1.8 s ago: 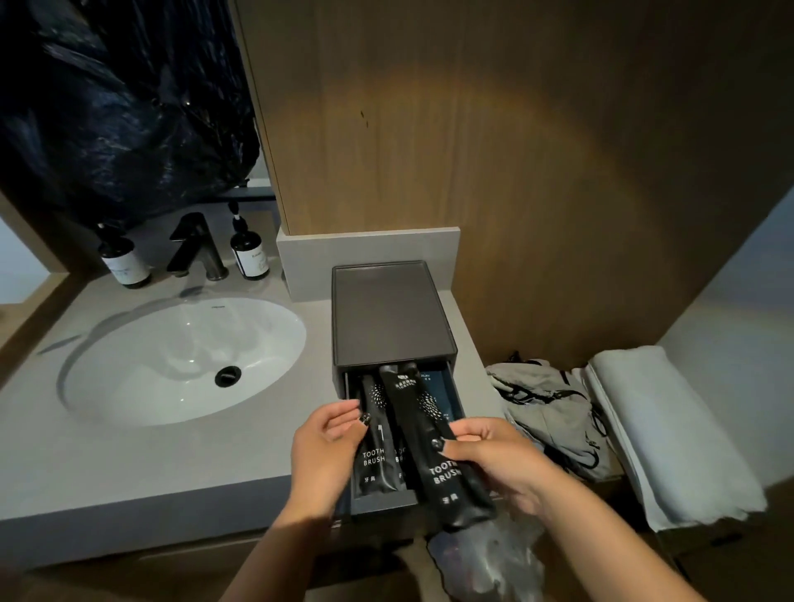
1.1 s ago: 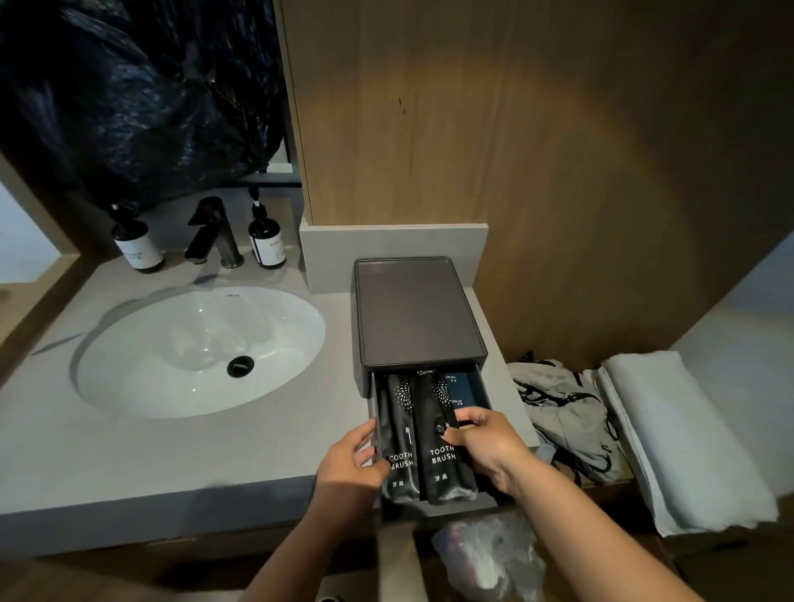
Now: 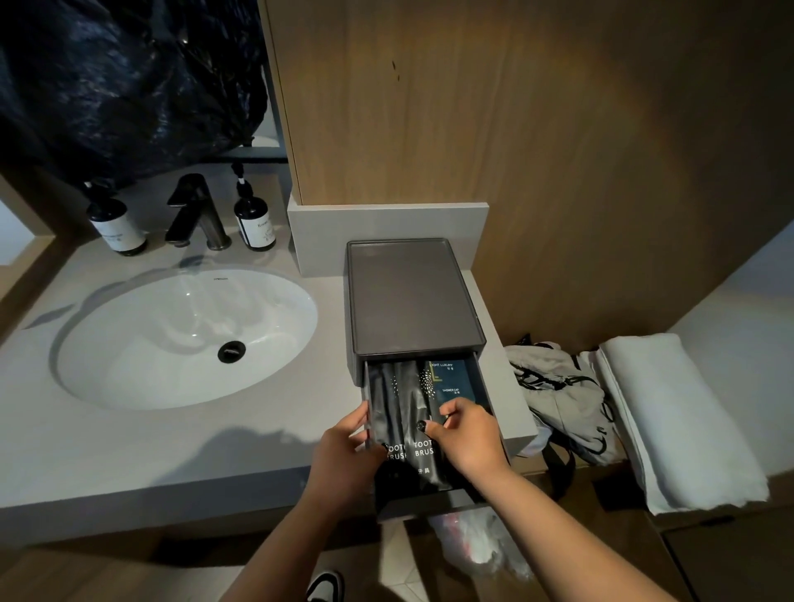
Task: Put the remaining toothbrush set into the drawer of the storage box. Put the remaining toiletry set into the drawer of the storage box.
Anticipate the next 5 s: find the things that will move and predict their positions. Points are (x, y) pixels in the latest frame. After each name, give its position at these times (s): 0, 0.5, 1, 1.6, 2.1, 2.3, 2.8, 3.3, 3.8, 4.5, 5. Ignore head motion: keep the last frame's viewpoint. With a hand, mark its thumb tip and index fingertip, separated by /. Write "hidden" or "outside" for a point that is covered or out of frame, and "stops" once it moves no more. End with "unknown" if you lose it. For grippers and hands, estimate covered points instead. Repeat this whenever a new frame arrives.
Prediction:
dark gray storage box drawer: (427, 441) (429, 434) (412, 418) stops
left hand: (380, 452)/(388, 401) (387, 447)/(372, 397) (336, 410)/(317, 353) (42, 456)/(39, 388) outside outside outside outside outside outside outside
right hand: (425, 421)/(439, 414) (428, 414)/(435, 388) (376, 397)/(381, 344) (121, 427)/(168, 361) outside outside outside outside outside outside outside

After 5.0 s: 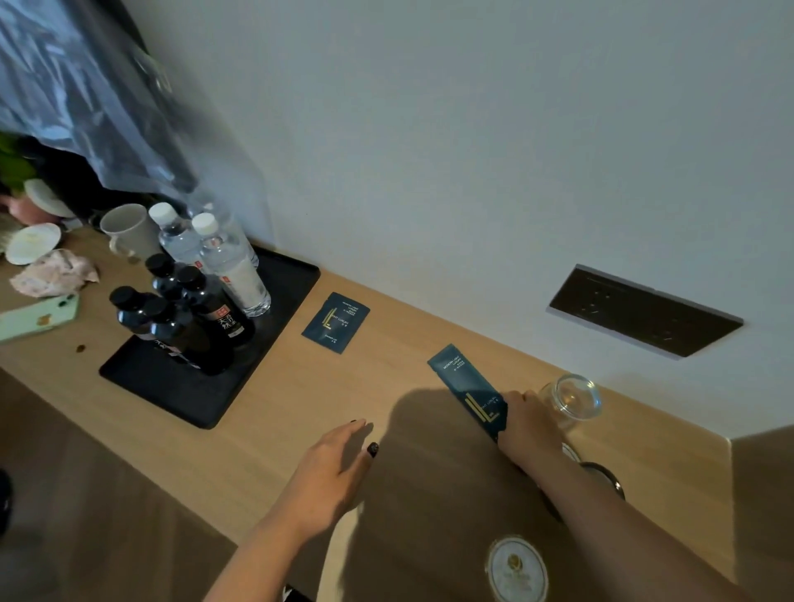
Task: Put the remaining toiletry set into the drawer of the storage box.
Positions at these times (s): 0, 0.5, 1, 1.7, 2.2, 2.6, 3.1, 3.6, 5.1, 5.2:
long teal toiletry packet: (471, 392) (444, 387) (397, 356) (392, 342) (463, 388) outside hidden hidden hidden hidden
square teal shower cap packet: (336, 323) (336, 323) (335, 321) (350, 326) (410, 352) outside hidden hidden hidden hidden
left hand: (373, 443)/(370, 411) (324, 402)/(328, 385) (311, 329)/(309, 313) (338, 324)/(337, 312) (378, 355)/(388, 299) outside unknown
right hand: (496, 433)/(503, 398) (453, 434)/(443, 436) (390, 379)/(379, 367) (379, 355)/(374, 352) (437, 423)/(444, 390) outside unknown

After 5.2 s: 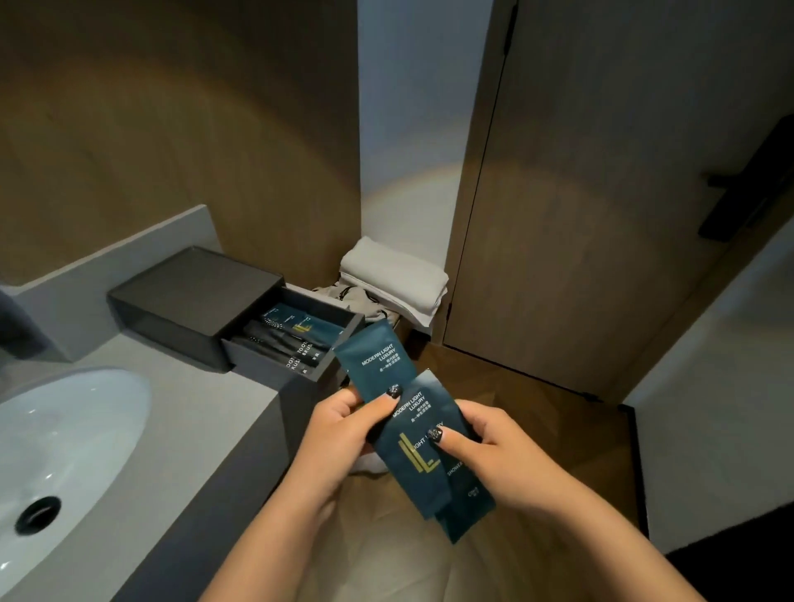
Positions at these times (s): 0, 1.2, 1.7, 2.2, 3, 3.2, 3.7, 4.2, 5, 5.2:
long teal toiletry packet: (378, 366) (321, 332) (302, 323) (304, 316) (295, 302) hidden hidden hidden (317, 303) (317, 303)
square teal shower cap packet: (424, 442) (367, 289) (353, 280) (354, 280) (330, 296) (309, 307) (283, 324) (287, 327) (277, 319) (274, 315)
left hand: (394, 394)/(399, 387) (304, 321)/(292, 313) (285, 312)/(262, 317) (306, 327)/(282, 313) (306, 307)/(289, 302) (314, 295)/(286, 297) (282, 329)/(264, 312) (302, 331)/(263, 323) (299, 317)/(271, 322) (311, 320)/(284, 322)
right hand: (432, 424)/(419, 419) (370, 273)/(361, 269) (358, 264)/(347, 259) (360, 262)/(350, 261) (342, 285)/(326, 276) (323, 294)/(312, 292) (319, 301)/(314, 296) (327, 295)/(320, 293) (331, 299)/(322, 297) (333, 304)/(325, 303)

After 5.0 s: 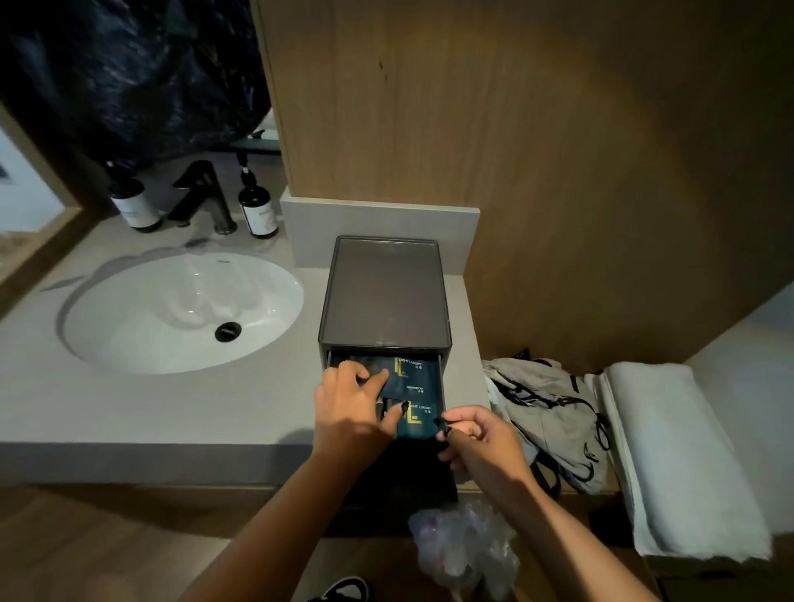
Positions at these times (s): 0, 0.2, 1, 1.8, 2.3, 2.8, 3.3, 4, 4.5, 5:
dark gray storage box drawer: (387, 437) (387, 437) (386, 424) (386, 402) (383, 392) (385, 370) (385, 364) (385, 363) (380, 359) (380, 359)
left hand: (401, 408)/(381, 380) (384, 435)/(377, 399) (361, 497)/(366, 477) (366, 451)/(363, 436) (367, 416)/(344, 327) (367, 366)/(361, 316) (363, 348)/(362, 317) (363, 355)/(358, 317) (385, 383)/(363, 334) (366, 388)/(341, 333)
right hand: (449, 432)/(442, 418) (441, 441)/(429, 432) (402, 498)/(386, 470) (401, 444)/(387, 423) (400, 411)/(400, 341) (402, 368)/(397, 313) (407, 347)/(396, 311) (404, 360)/(399, 316) (421, 380)/(422, 330) (440, 379)/(445, 320)

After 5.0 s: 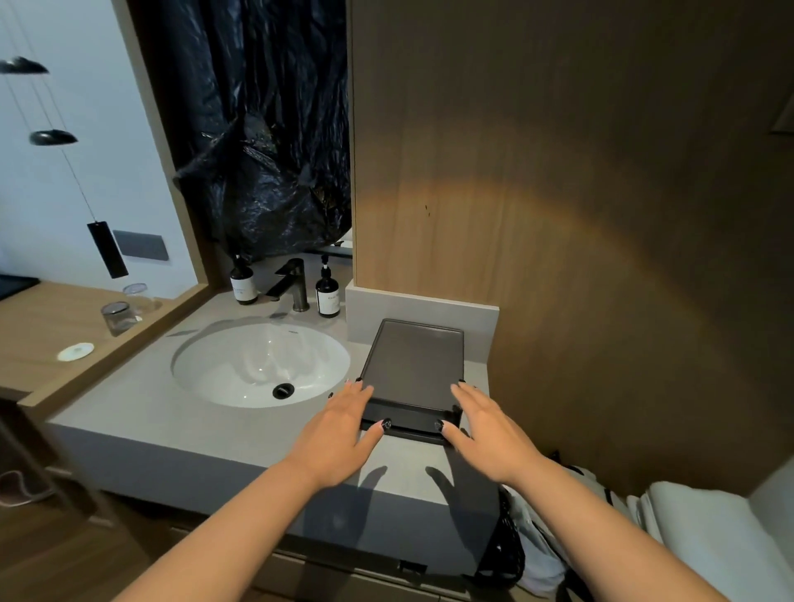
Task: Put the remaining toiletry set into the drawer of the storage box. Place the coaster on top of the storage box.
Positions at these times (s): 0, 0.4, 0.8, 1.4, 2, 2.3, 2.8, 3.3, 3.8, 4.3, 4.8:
white gold-rimmed paper coaster: (76, 353) (76, 353) (76, 353) (76, 353) (76, 353) (76, 353) (76, 353) (76, 353) (76, 352) (76, 357) (54, 323)
left hand: (384, 417)/(372, 376) (296, 409)/(291, 369) (134, 403)/(142, 366) outside (9, 343)/(10, 327) outside outside outside (12, 318)/(25, 315) (32, 328)/(46, 327) (44, 314)/(56, 315)
right hand: (440, 419)/(451, 378) (343, 406)/(361, 362) (186, 405)/(217, 360) (40, 393)/(71, 357) (45, 333)/(68, 310) (28, 329)/(52, 309) (7, 335)/(39, 325) (42, 349)/(81, 339) (61, 353)/(95, 341) (62, 360)/(91, 348) (57, 322)/(66, 312)

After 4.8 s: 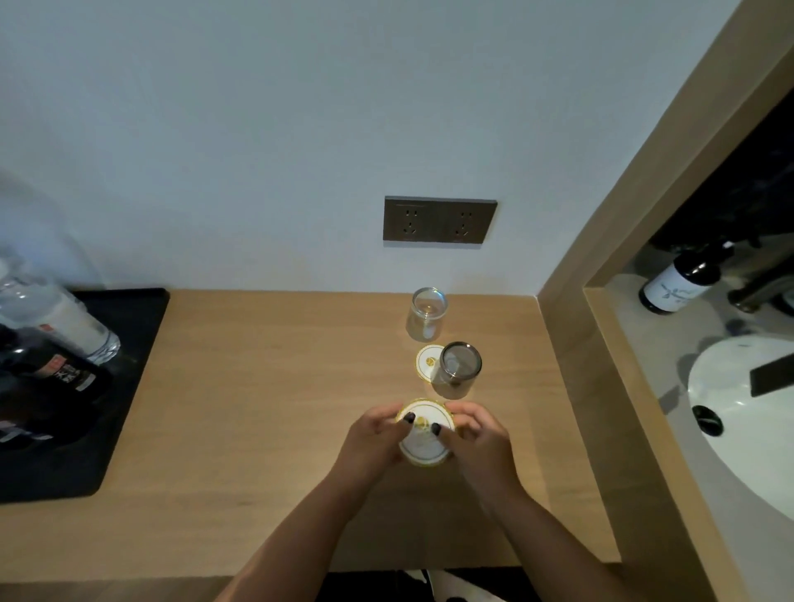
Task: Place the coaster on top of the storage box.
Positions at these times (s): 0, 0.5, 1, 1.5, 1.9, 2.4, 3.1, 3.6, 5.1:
white gold-rimmed paper coaster: (426, 432) (372, 403) (373, 403) (390, 396) (380, 381) (316, 396) (282, 363) (305, 362) hidden
white gold-rimmed paper coaster: (429, 362) (429, 362) (429, 362) (429, 362) (429, 362) (426, 362) (353, 333) (308, 347) hidden
smoky gray drinking glass: (457, 370) (451, 366) (468, 372) (473, 378) (455, 376) (455, 376) (455, 376) (455, 376) hidden
left hand: (410, 425)/(411, 414) (353, 402)/(360, 392) (357, 401)/(362, 402) (374, 393)/(378, 387) (362, 378)/(366, 372) (305, 397)/(298, 385) (270, 363)/(282, 346) (290, 345)/(299, 342) unknown
right hand: (438, 431)/(444, 410) (437, 376)/(460, 334) (462, 379)/(478, 344) (470, 392)/(485, 355) (445, 351)/(461, 323) (428, 366)/(435, 340) (360, 328)/(353, 315) (340, 353)/(339, 335) unknown

